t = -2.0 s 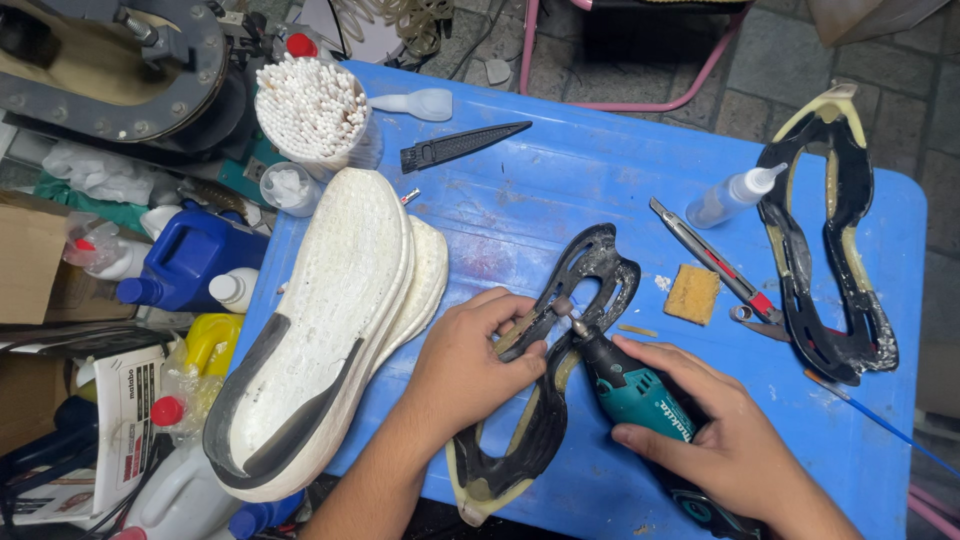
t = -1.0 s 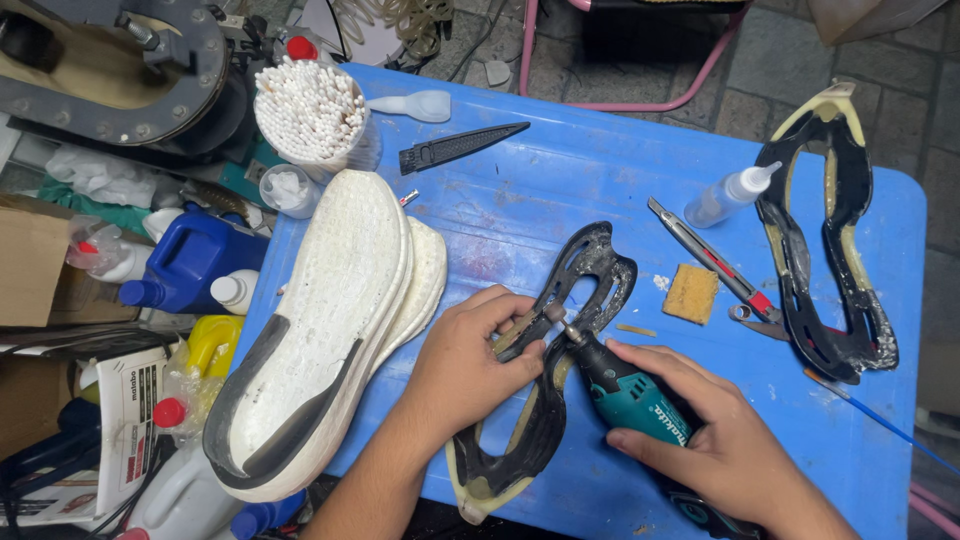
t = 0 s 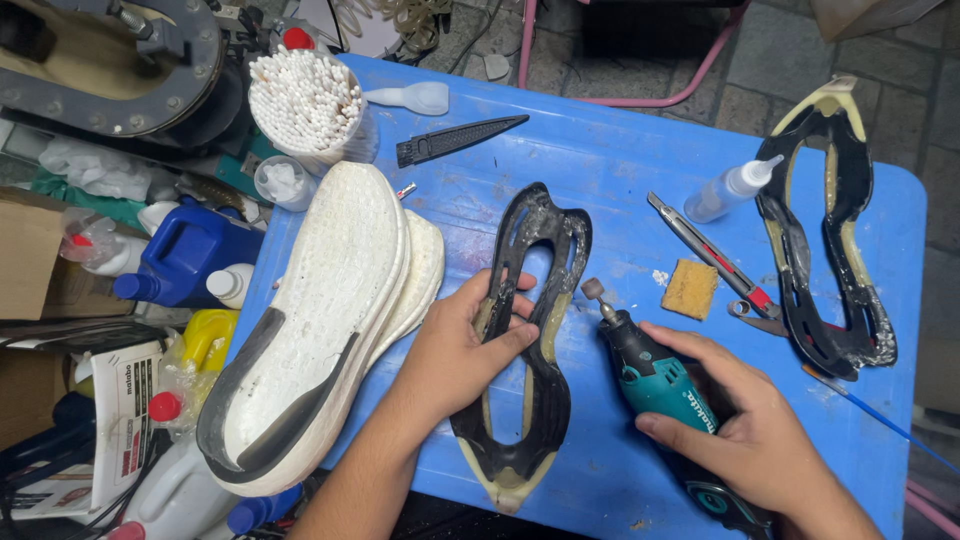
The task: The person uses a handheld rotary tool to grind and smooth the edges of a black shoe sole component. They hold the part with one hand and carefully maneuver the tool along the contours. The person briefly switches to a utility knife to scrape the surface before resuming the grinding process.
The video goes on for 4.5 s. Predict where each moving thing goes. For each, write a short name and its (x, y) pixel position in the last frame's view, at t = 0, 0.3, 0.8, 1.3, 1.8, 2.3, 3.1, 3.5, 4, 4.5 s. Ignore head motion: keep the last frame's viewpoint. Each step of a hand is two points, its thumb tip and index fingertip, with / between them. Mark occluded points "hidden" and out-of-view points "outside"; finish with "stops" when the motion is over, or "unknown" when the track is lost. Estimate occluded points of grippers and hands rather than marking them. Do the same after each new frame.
teal Makita rotary tool: (670, 401) (670, 398) (666, 376) (660, 368) (692, 406) (714, 435) (729, 450) stops
black hollow shoe sole frame: (525, 345) (522, 326) (528, 323) (528, 323) (528, 323) (547, 356) (538, 357) stops
red and silver utility knife: (713, 256) (713, 256) (713, 256) (713, 256) (713, 256) (713, 256) (696, 253) (704, 254) (699, 254) (678, 276)
left hand: (534, 333)/(531, 281) (526, 310)/(493, 229) (656, 515)/(657, 483) (686, 519)/(686, 478) (504, 379)/(499, 345) (503, 386)/(503, 373) (498, 373)/(489, 357) (478, 365)/(469, 359) (493, 400)/(490, 376) (507, 406)/(498, 368)
right hand: (644, 427)/(645, 333) (644, 423)/(645, 330) (659, 385)/(666, 302) (658, 358)/(658, 294) (650, 416)/(672, 326) (686, 453)/(694, 359) (698, 279)/(698, 249) (707, 280)/(707, 235) (710, 278)/(707, 239) (706, 300)/(680, 262)

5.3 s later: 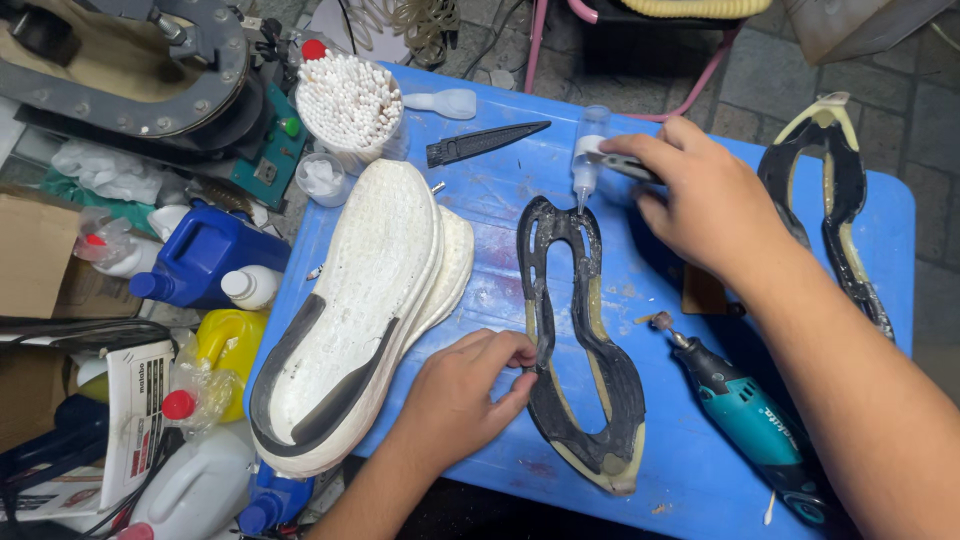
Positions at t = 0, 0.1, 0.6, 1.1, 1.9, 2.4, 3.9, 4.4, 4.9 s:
red and silver utility knife: (636, 170) (613, 170) (709, 166) (757, 188) (675, 393) (606, 384) (597, 386) stops
small clear glue bottle with nozzle: (588, 153) (592, 149) (668, 169) (707, 196) (720, 192) stops
left hand: (530, 377)/(524, 356) (537, 378)/(528, 357) (522, 378)/(539, 344) (521, 375)/(533, 351) (528, 371)/(540, 346) (533, 370)/(529, 356) (537, 389)/(528, 337) stops
right hand: (644, 202)/(613, 151) (622, 195)/(580, 155) (651, 187)/(678, 144) (696, 214)/(719, 189) (651, 397)/(644, 347) (586, 389)/(580, 358) (579, 388)/(574, 356) stops

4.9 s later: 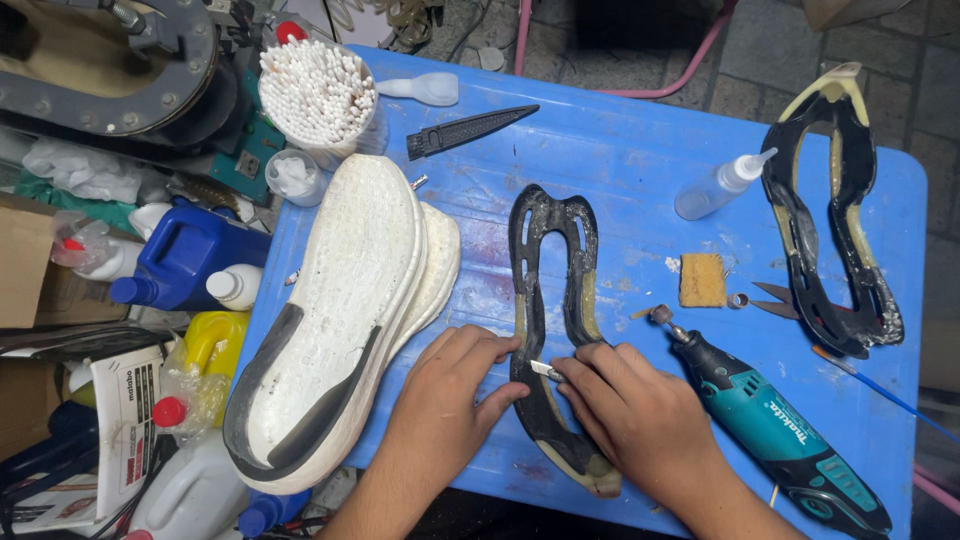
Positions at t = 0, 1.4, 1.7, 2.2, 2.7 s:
red and silver utility knife: (586, 390) (587, 390) (592, 399) (627, 407) (653, 440)
left hand: (528, 394)/(516, 341) (525, 385)/(532, 348) (537, 378)/(549, 350) (492, 357)/(477, 346) (509, 382)/(501, 361)
right hand: (567, 392)/(562, 361) (570, 392)/(565, 364) (578, 401)/(571, 370) (613, 408)/(617, 372) (635, 441)/(649, 410)

